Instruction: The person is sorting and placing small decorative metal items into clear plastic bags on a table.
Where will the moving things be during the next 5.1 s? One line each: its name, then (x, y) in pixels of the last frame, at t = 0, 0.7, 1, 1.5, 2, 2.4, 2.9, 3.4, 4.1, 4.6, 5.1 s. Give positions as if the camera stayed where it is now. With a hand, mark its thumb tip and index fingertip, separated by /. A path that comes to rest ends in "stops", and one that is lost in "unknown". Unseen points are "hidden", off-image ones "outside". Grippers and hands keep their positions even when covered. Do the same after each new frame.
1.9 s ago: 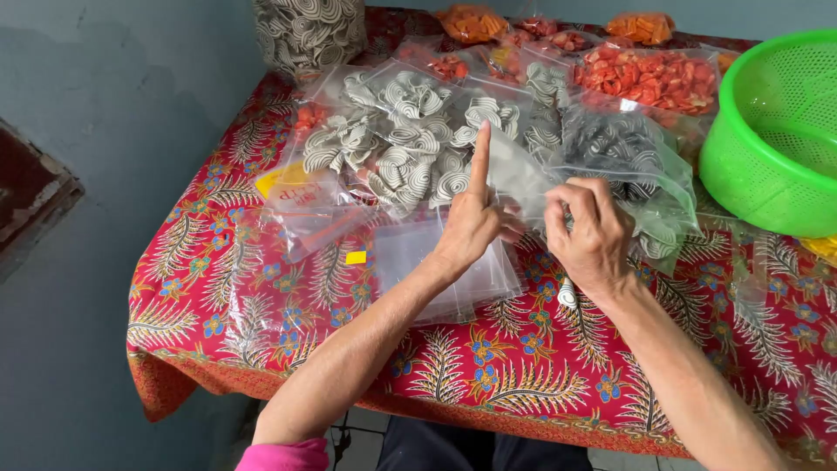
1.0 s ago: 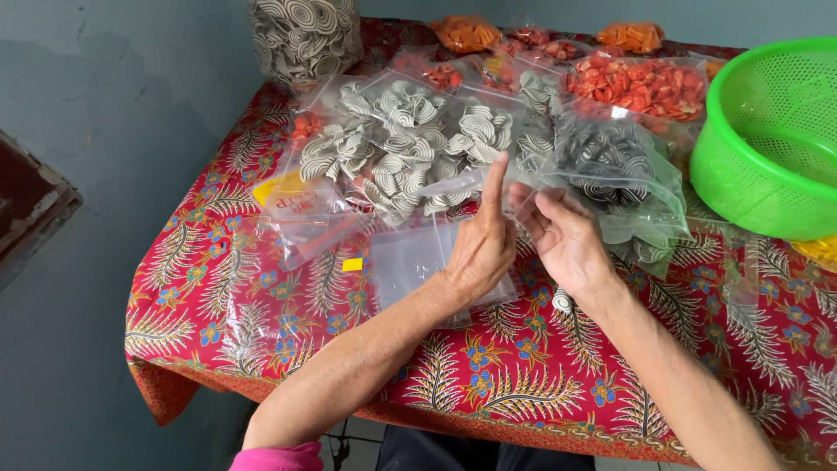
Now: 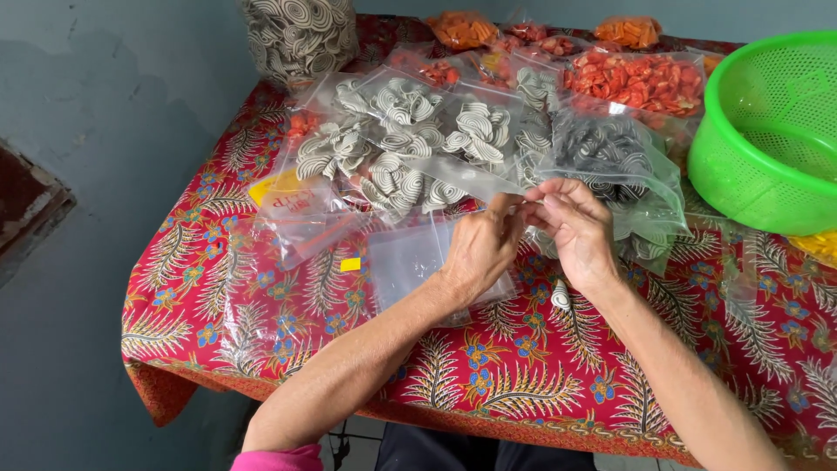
small clear zip bag: (473, 182) (482, 204) (486, 206) (495, 235) (493, 230) (487, 228) (487, 228) (489, 236) (487, 228) stops
left hand: (518, 216)/(519, 208) (563, 273)/(555, 274) (570, 271)/(560, 229) (521, 302)/(527, 188) (522, 274)/(527, 175) (518, 270)/(533, 180) (520, 275)/(522, 182) (511, 296)/(540, 214) (506, 276)/(522, 197) (510, 259)/(512, 186) (510, 261)/(513, 187)
right hand: (550, 199)/(544, 188) (535, 209)/(536, 194) (545, 214)/(535, 195) (529, 233)/(522, 180) (535, 217)/(537, 176) (539, 210)/(532, 175) (523, 239)/(502, 246) (502, 248)/(503, 293) (504, 240)/(479, 240) (599, 203)/(580, 197) (575, 200)/(567, 164)

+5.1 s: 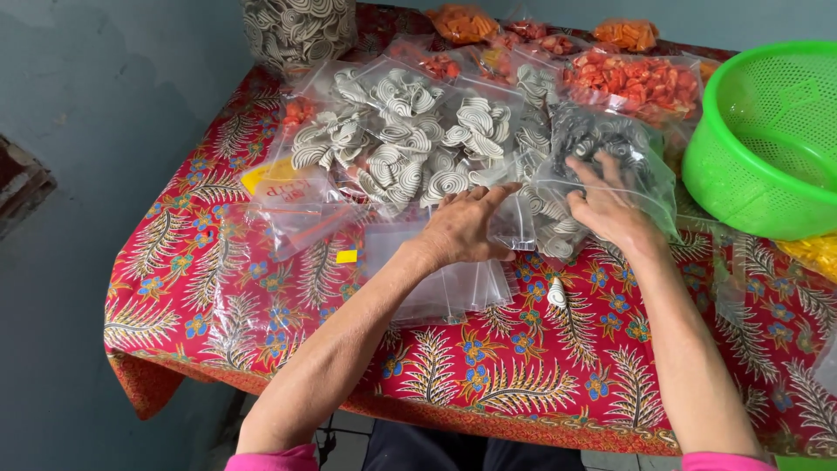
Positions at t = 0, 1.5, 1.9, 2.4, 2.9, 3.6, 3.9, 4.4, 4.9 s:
right hand: (576, 199)/(569, 162) (597, 205)/(576, 204) (590, 210)/(575, 191) (603, 197)/(583, 183) (595, 210)/(574, 183) (574, 228)/(570, 193) (585, 223)/(574, 189) (598, 208)/(569, 182) (607, 214)/(584, 189)

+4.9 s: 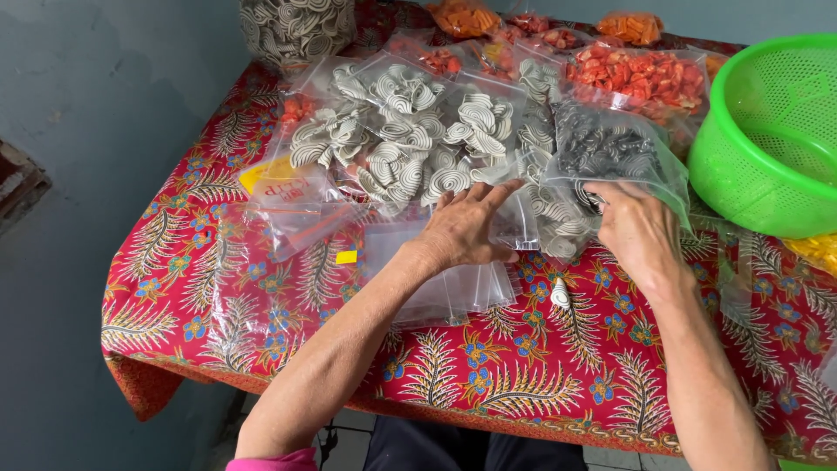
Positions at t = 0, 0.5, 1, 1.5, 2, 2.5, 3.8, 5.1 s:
small clear zip bag: (493, 218) (492, 218) (494, 213) (494, 220) (496, 225) (501, 233) (502, 256) (520, 219)
dark spiral-patterned piece: (590, 198) (590, 207) (559, 213) (531, 225) (517, 230) hidden (475, 268) (485, 201)
left hand: (514, 260)/(519, 178) (513, 258)/(516, 178) (515, 256)/(518, 172) (514, 260)/(531, 175) (513, 266)/(537, 180) (525, 280)/(545, 185) (507, 226)/(514, 219) (506, 223)/(505, 198)
right hand: (611, 212)/(587, 187) (599, 212)/(582, 197) (567, 215)/(565, 192) (542, 223)/(536, 203) (554, 215)/(533, 208) (523, 248)/(513, 234) (528, 274)/(496, 246) (526, 239)/(510, 200)

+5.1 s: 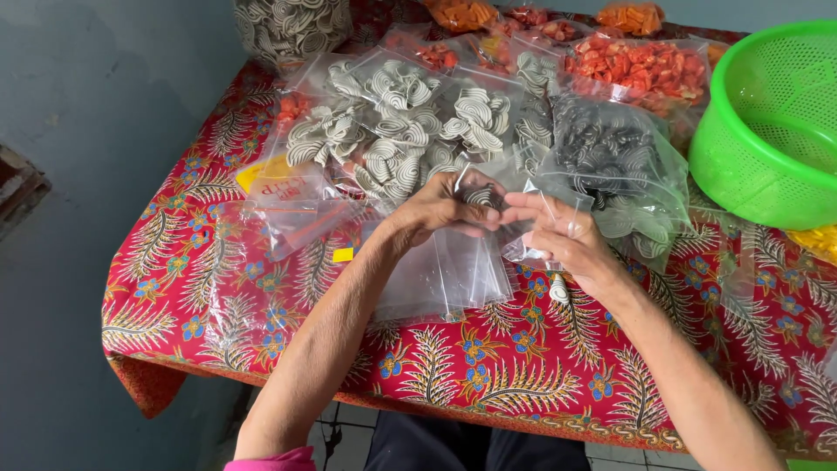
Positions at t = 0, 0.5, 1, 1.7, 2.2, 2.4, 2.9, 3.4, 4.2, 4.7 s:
small clear zip bag: (517, 216) (519, 210) (508, 204) (497, 218) stops
dark spiral-patterned piece: (481, 199) (486, 192) (473, 183) hidden hidden hidden hidden hidden hidden hidden
left hand: (502, 221)/(501, 195) (493, 219)/(492, 167) (479, 202)/(459, 142) (516, 286)/(539, 183) (516, 263)/(528, 171) stops
right hand: (522, 236)/(506, 197) (528, 229)/(513, 196) (539, 213)/(529, 183) (531, 217)/(516, 203) (581, 196)/(562, 202) (599, 211)/(582, 205) (587, 202)/(587, 153) (580, 199)/(571, 180) (580, 203)/(570, 179) (584, 195)/(577, 184)

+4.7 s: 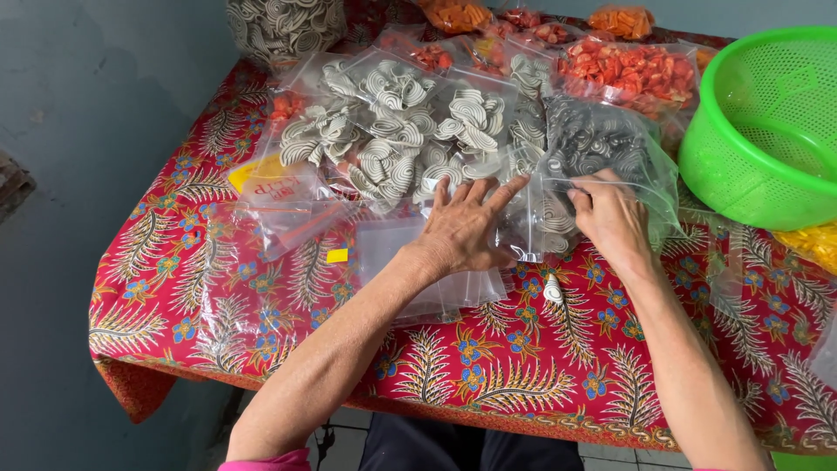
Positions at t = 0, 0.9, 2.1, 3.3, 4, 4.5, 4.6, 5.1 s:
dark spiral-patterned piece: (579, 191) (573, 193) (563, 201) (517, 219) (507, 227) hidden hidden hidden
right hand: (577, 195)/(571, 184) (582, 201)/(573, 189) (574, 213)/(572, 203) (547, 224)/(535, 206) (535, 217)/(520, 209) (508, 252)/(498, 224) (511, 254)/(499, 224) (585, 210)/(562, 211)

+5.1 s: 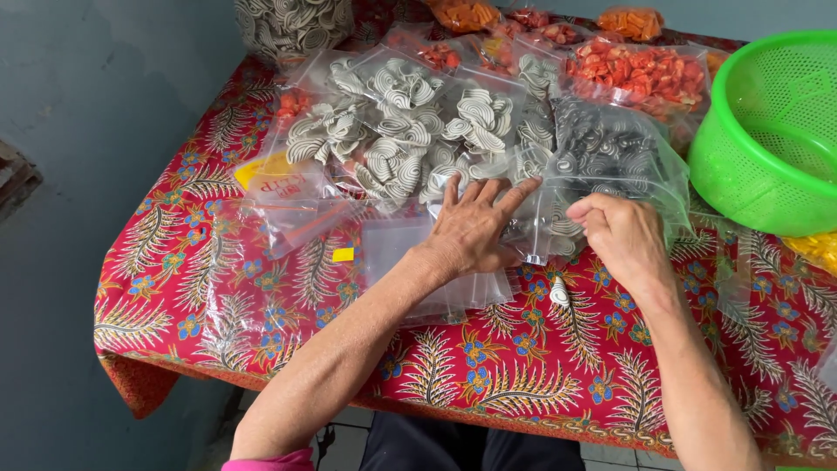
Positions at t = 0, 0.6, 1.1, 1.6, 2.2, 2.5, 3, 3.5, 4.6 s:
dark spiral-patterned piece: (595, 203) (595, 203) (597, 205) (594, 201) (592, 199) (591, 200) (592, 205) (576, 207) (552, 224)
right hand: (594, 212)/(570, 212) (603, 209)/(603, 177) (598, 215)/(590, 188) (606, 202)/(594, 172) (600, 210)/(581, 188) (612, 214)/(594, 195) (612, 211)/(603, 199) (582, 217)/(571, 202) (560, 228)/(550, 210)

